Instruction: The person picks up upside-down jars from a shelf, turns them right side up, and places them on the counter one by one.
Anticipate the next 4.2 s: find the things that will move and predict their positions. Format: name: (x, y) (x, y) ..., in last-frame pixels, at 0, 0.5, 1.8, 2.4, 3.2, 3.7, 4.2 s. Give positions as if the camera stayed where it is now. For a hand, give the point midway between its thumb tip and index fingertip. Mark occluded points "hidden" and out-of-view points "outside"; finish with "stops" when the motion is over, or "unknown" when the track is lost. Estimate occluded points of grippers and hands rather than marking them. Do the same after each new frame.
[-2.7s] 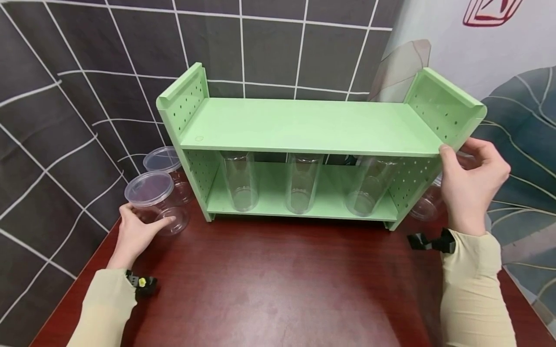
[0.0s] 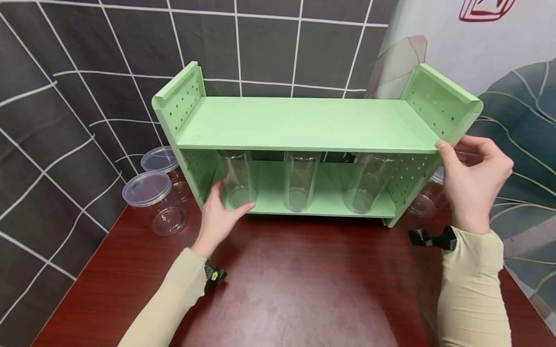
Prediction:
tall clear plastic jar with lid: (237, 177) (237, 177) (233, 198) (260, 207) (291, 237) (294, 239) (308, 233)
left hand: (239, 190) (243, 189) (237, 216) (250, 226) (281, 241) (289, 236) (244, 193)
right hand: (454, 137) (453, 137) (454, 137) (458, 145) (305, 235) (306, 241) (317, 239)

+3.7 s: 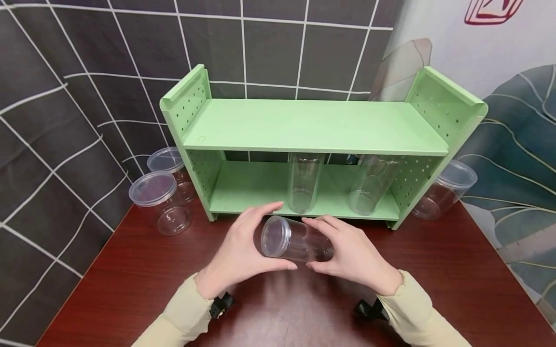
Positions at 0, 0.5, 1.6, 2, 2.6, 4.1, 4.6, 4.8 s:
tall clear plastic jar with lid: (297, 240) (311, 235) (375, 224) (411, 220) (417, 229) (452, 212) stops
left hand: (292, 237) (248, 193) (182, 125) stops
right hand: (309, 242) (320, 240) (377, 229) (412, 226) (423, 232) (474, 211) (495, 189) (478, 185)

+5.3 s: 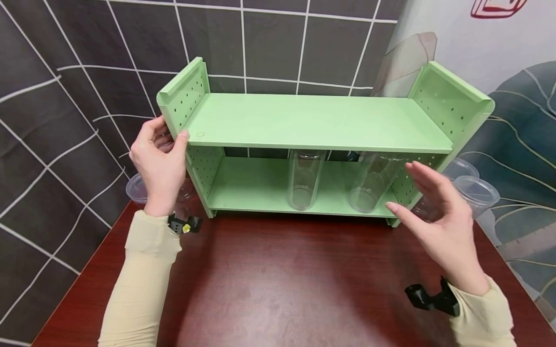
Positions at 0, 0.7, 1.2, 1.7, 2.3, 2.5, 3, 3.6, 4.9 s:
tall clear plastic jar with lid: (304, 177) (304, 177) (305, 178) (306, 178) (314, 184) (313, 188) (306, 198) (295, 216) (279, 218)
left hand: (179, 121) (179, 121) (178, 121) (178, 121) (179, 121) (177, 121) (206, 145) (291, 210) (278, 227)
right hand: (408, 188) (328, 194) (309, 188) (309, 188) (317, 201) (319, 207) (322, 215) (316, 223) (367, 185)

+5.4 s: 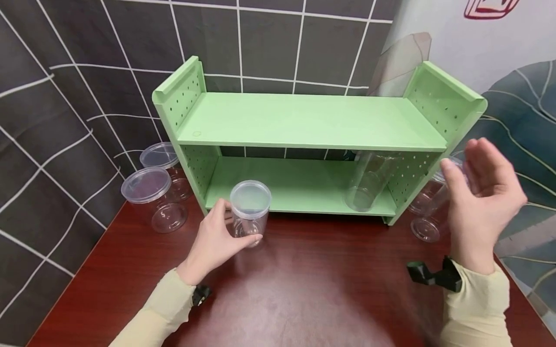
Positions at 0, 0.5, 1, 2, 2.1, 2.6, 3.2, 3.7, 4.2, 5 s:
tall clear plastic jar with lid: (250, 213) (237, 214) (234, 217) stops
left hand: (251, 225) (239, 223) (235, 226) (219, 208) (217, 206) (221, 200) (276, 210) (315, 221) (348, 219) (364, 189)
right hand: (463, 153) (453, 134) stops

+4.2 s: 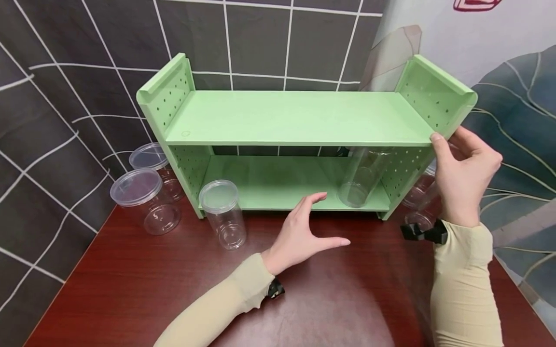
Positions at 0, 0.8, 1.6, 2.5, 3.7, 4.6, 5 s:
tall clear plastic jar with lid: (362, 174) (362, 174) (355, 175) (326, 190) (313, 211) (306, 232) (304, 228)
left hand: (342, 216) (358, 186) (353, 187) (324, 210) (298, 228) (301, 230) (294, 215)
right hand: (448, 127) (446, 126) (448, 126) (447, 127) (452, 141) (316, 234) (314, 231)

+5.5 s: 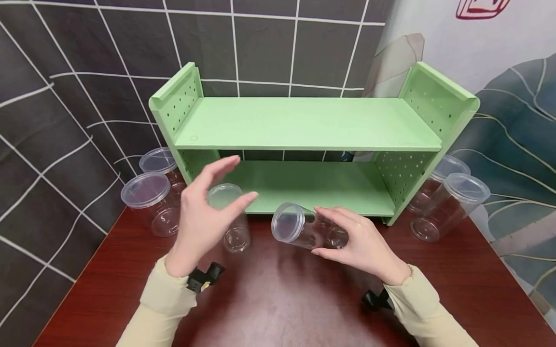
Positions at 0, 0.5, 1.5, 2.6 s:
left hand: (250, 177) (185, 150) (172, 130) (169, 121)
right hand: (319, 231) (319, 230) (320, 232) (312, 221)

